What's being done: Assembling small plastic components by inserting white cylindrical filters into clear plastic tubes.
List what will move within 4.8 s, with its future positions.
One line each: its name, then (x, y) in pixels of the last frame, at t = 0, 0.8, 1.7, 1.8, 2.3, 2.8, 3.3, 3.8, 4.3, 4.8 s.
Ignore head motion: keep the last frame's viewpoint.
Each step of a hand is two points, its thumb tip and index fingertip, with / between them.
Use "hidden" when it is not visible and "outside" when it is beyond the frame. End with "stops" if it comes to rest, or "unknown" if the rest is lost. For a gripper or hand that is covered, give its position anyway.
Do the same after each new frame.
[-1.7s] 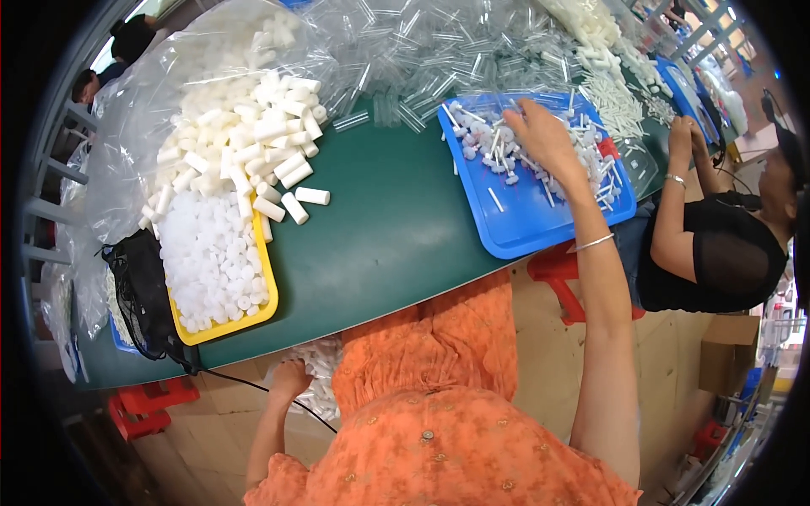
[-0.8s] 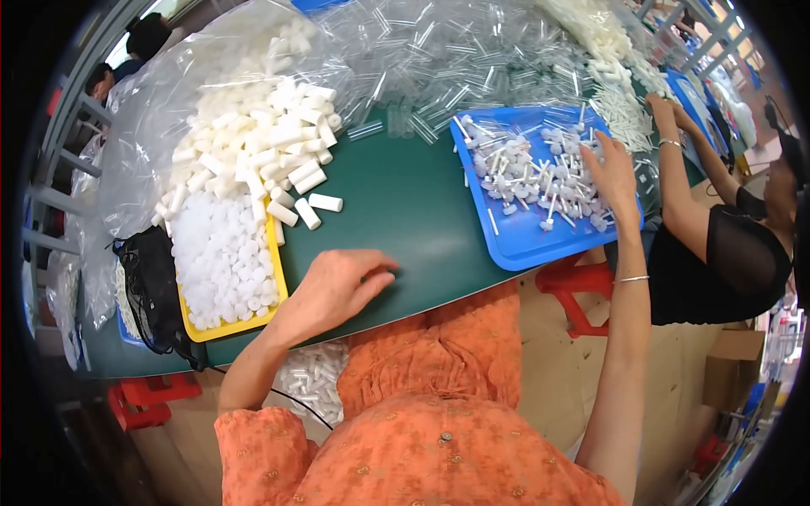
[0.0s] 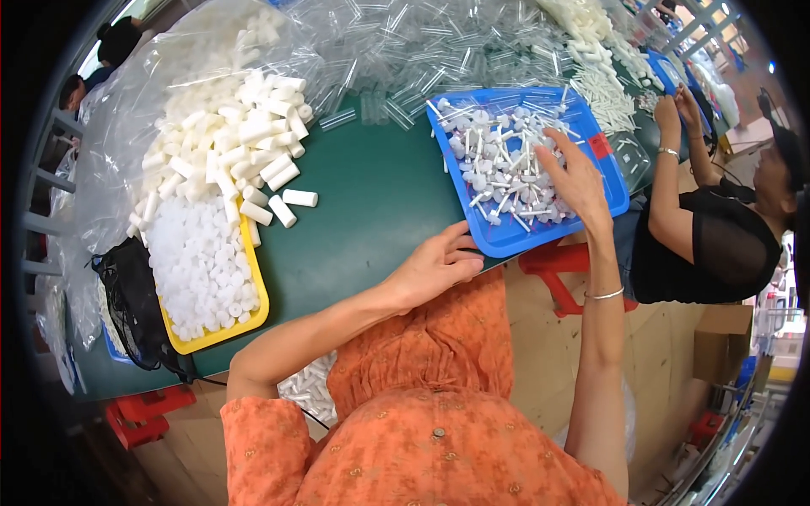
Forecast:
white cylindrical filter: (282, 211) (285, 220) (413, 289) (414, 287) (407, 286) (401, 290) (395, 269) (434, 273) (444, 284) (421, 304)
plastic cap with white stem: hidden hidden (442, 266) (442, 267) (436, 282) (428, 280) (444, 281) (461, 283) (473, 286) (449, 302)
clear plastic tube: hidden hidden hidden hidden hidden hidden hidden hidden (412, 288) (395, 306)
left hand: (481, 264)/(477, 223) (283, 210)/(283, 203) (413, 296)/(409, 271) (409, 302)/(409, 276) (384, 292)/(407, 274) (407, 307)/(407, 266) (394, 274)/(409, 252) (396, 134)/(401, 125) (419, 296)/(430, 275) (405, 317)/(414, 290)
right hand: (543, 148)/(551, 131) (486, 195)/(476, 176) (452, 266)/(434, 257) (457, 266)/(436, 259) (444, 284)/(436, 274) (430, 281)/(434, 265) (417, 280)/(416, 266) (442, 283)/(445, 267) (452, 294)/(447, 273) (441, 312)/(432, 285)

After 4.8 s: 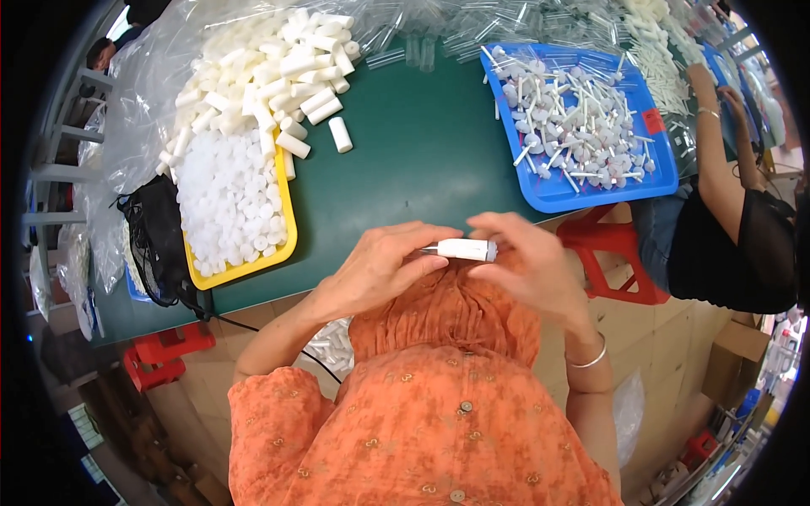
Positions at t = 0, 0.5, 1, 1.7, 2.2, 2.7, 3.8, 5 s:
white cylindrical filter: (462, 249) (449, 277) (463, 263) (480, 270) (475, 270) (466, 281) hidden hidden
white cylindrical filter: (339, 134) (339, 134) (339, 134) (339, 134) (339, 134) (339, 134) (339, 134) (468, 217)
plastic cap with white stem: (491, 252) (459, 277) (469, 248) (479, 248) (472, 249) (462, 256) hidden hidden
clear plastic tube: (433, 249) (446, 278) (462, 265) (480, 272) (475, 273) (466, 284) hidden hidden
left hand: (442, 262)/(455, 235) (446, 274)/(444, 279) (463, 258)/(470, 261) (464, 253)/(481, 257) (459, 251)/(474, 264) (454, 255)/(473, 256) (337, 322)/(330, 322) (443, 226)/(457, 212)
right hand: (481, 262)/(476, 231) (464, 283)/(461, 272) (474, 282)/(469, 271) (495, 253)/(473, 270) (486, 253)/(466, 271) (475, 299)/(487, 267) (548, 155)/(541, 132) (495, 226)/(501, 209)

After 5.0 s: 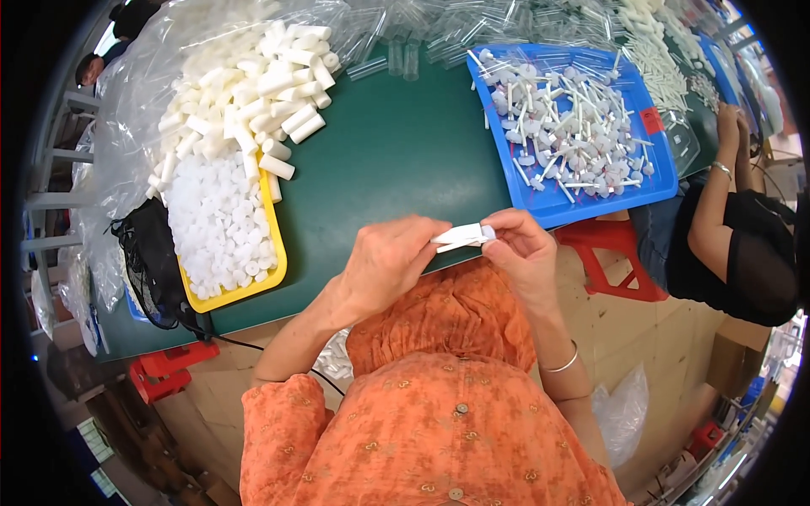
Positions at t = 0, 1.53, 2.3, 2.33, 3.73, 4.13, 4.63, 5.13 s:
white cylindrical filter: (458, 234) (478, 246) (456, 275) (454, 281) (464, 284) (465, 282) (463, 310) (457, 319)
plastic cap with white stem: (487, 234) (506, 257) (485, 274) (481, 277) (463, 262) (462, 264) (461, 287) (460, 296)
clear plastic tube: (367, 68) (443, 252) (429, 280) (435, 286) (464, 288) (464, 286) (463, 316) (456, 324)
left hand: (432, 244)/(446, 230) (439, 260)/(453, 235) (435, 286)/(446, 267) (439, 288)/(448, 270) (456, 269)/(476, 269) (451, 266)/(471, 267) (446, 289)/(477, 288) (450, 303)/(475, 313)
right hand: (486, 243)/(492, 224) (484, 261)/(479, 233) (478, 287)/(475, 265) (474, 289)/(471, 267) (475, 273)/(458, 288) (477, 269)/(462, 283) (468, 332)/(474, 284) (462, 334)/(473, 287)

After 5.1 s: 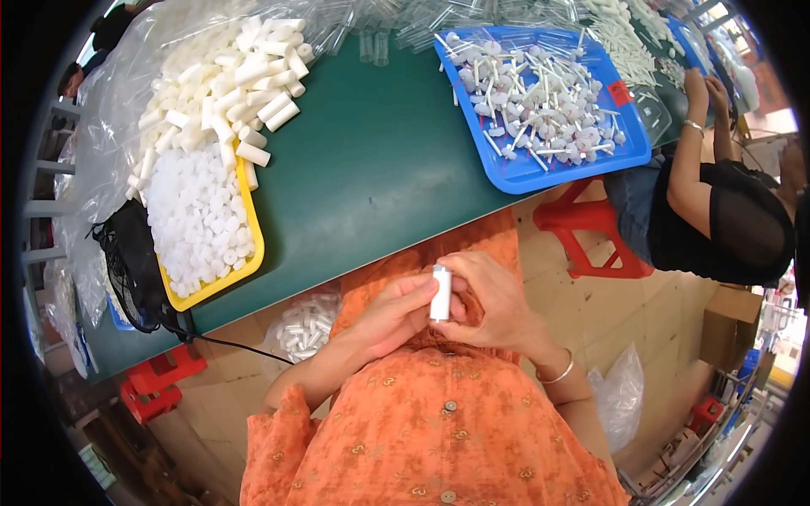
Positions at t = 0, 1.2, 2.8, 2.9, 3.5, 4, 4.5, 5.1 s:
white cylindrical filter: (253, 153) (279, 147) (423, 221) (422, 221) (406, 211) (415, 209) (391, 203) (438, 186)
plastic cap with white stem: hidden (459, 209) (453, 224) (452, 225) (432, 222) (438, 211) hidden hidden
left hand: (433, 279)/(459, 289) (279, 163)/(279, 149) (406, 238)/(409, 215) (406, 238)/(410, 214) (398, 219)/(412, 200) (397, 202)/(421, 199) (389, 47)/(378, 45) (398, 193)/(407, 180)
right hand: (447, 311)/(454, 258) (469, 211)/(458, 191) (453, 234)/(450, 209) (453, 235)/(450, 211) (434, 232)/(434, 217) (441, 221)/(441, 207) (407, 211)/(403, 198) (436, 199)/(434, 173)

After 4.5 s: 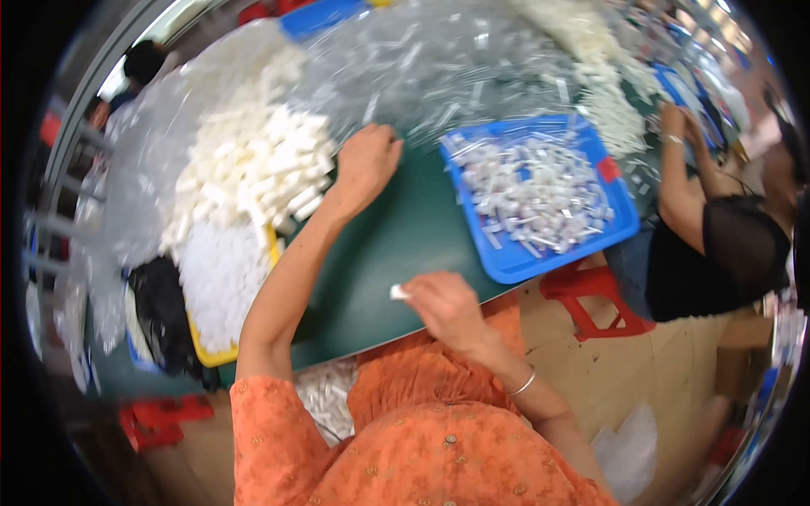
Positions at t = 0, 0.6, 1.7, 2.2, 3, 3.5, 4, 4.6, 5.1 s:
white cylindrical filter: (400, 292) (430, 280) (431, 335) (427, 360) (444, 340) (437, 347) (436, 363) (436, 370) hidden
plastic cap with white stem: hidden hidden (441, 334) (429, 344) (438, 322) (434, 333) (429, 346) (436, 349) hidden
clear plastic tube: hidden hidden (427, 337) (428, 363) (443, 342) (436, 350) (436, 367) (435, 374) hidden
left hand: (394, 147)/(384, 145) (405, 285)/(413, 271) (422, 328)/(423, 339) (428, 351)/(436, 355) (430, 323)/(449, 319) (428, 322)/(442, 326) (431, 355)/(440, 344) (437, 359)/(444, 359) (331, 403)/(319, 389)
right hand: (413, 297)/(410, 287) (436, 290)/(434, 269) (444, 338)/(445, 332) (453, 354)/(452, 348) (453, 324)/(439, 344) (445, 327)/(434, 352) (447, 379)/(447, 336) (437, 382)/(440, 345) (511, 235)/(508, 221)

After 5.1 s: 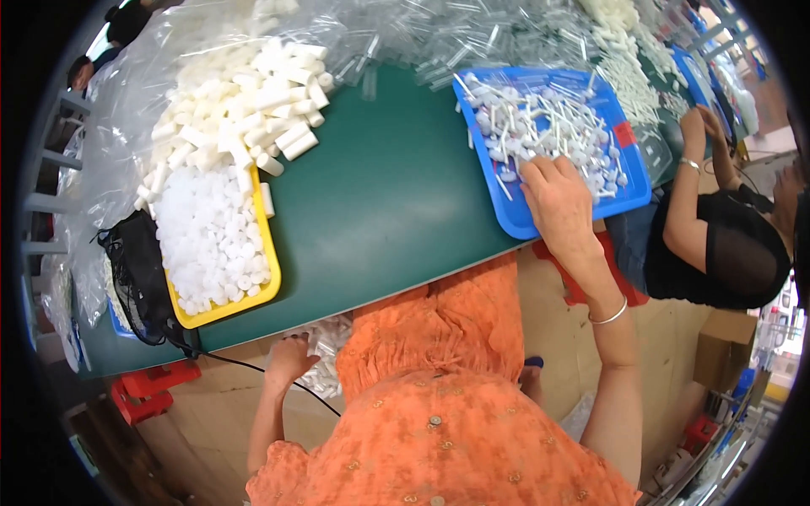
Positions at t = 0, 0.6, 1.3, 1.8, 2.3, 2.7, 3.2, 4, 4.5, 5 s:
white cylindrical filter: (300, 145) (307, 143) (422, 254) (422, 266) (427, 269) (415, 270) (416, 248) (449, 257) (415, 270) (417, 300)
plastic cap with white stem: hidden hidden (455, 248) (449, 258) (449, 266) (441, 268) (454, 265) (476, 261) (447, 281) (420, 300)
clear plastic tube: (370, 83) (370, 83) (370, 83) (370, 83) (370, 83) (370, 83) (383, 136) (417, 261) (397, 272) hidden
left hand: (320, 359)/(308, 345) (298, 155)/(296, 149) (415, 266)/(422, 248) (415, 280)/(423, 255) (404, 282)/(421, 259) (402, 273)/(418, 255) (379, 92)/(369, 90) (425, 269)/(435, 249) (395, 277)/(405, 274) (410, 297)/(409, 298)
right hand: (529, 189)/(528, 174) (531, 192)/(527, 176) (465, 249)/(452, 237) (458, 256)/(445, 249) (452, 260)/(451, 259) (433, 271)/(444, 254) (430, 257)/(428, 244) (460, 264)/(453, 250) (435, 280)/(429, 255) (429, 303)/(424, 294)

